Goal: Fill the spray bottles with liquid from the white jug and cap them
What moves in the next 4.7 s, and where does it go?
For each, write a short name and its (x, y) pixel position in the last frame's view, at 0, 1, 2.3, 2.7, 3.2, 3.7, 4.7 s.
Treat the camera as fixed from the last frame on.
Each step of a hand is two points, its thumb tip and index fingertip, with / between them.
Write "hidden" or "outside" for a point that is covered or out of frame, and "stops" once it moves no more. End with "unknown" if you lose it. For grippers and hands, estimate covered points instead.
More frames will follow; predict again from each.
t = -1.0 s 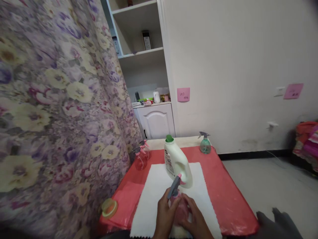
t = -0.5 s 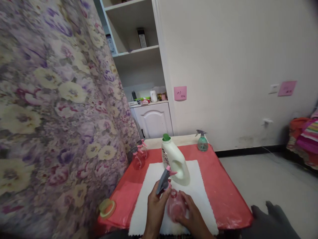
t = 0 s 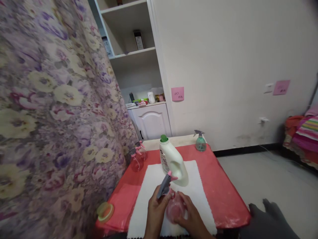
grey and pink spray head with tube: (165, 185) (170, 187) (147, 180) (149, 182) (134, 185) (145, 185) (162, 188)
left hand: (171, 192)/(170, 183) (174, 195)/(173, 188) (155, 185)/(151, 180) (157, 188)/(153, 183) (143, 189)/(141, 182) (154, 192)/(149, 183) (171, 196)/(167, 187)
right hand: (178, 219)/(178, 193) (180, 220)/(179, 193) (179, 214)/(180, 194) (182, 212)/(182, 194) (183, 209)/(182, 196) (190, 200)/(186, 198) (193, 194)/(198, 204)

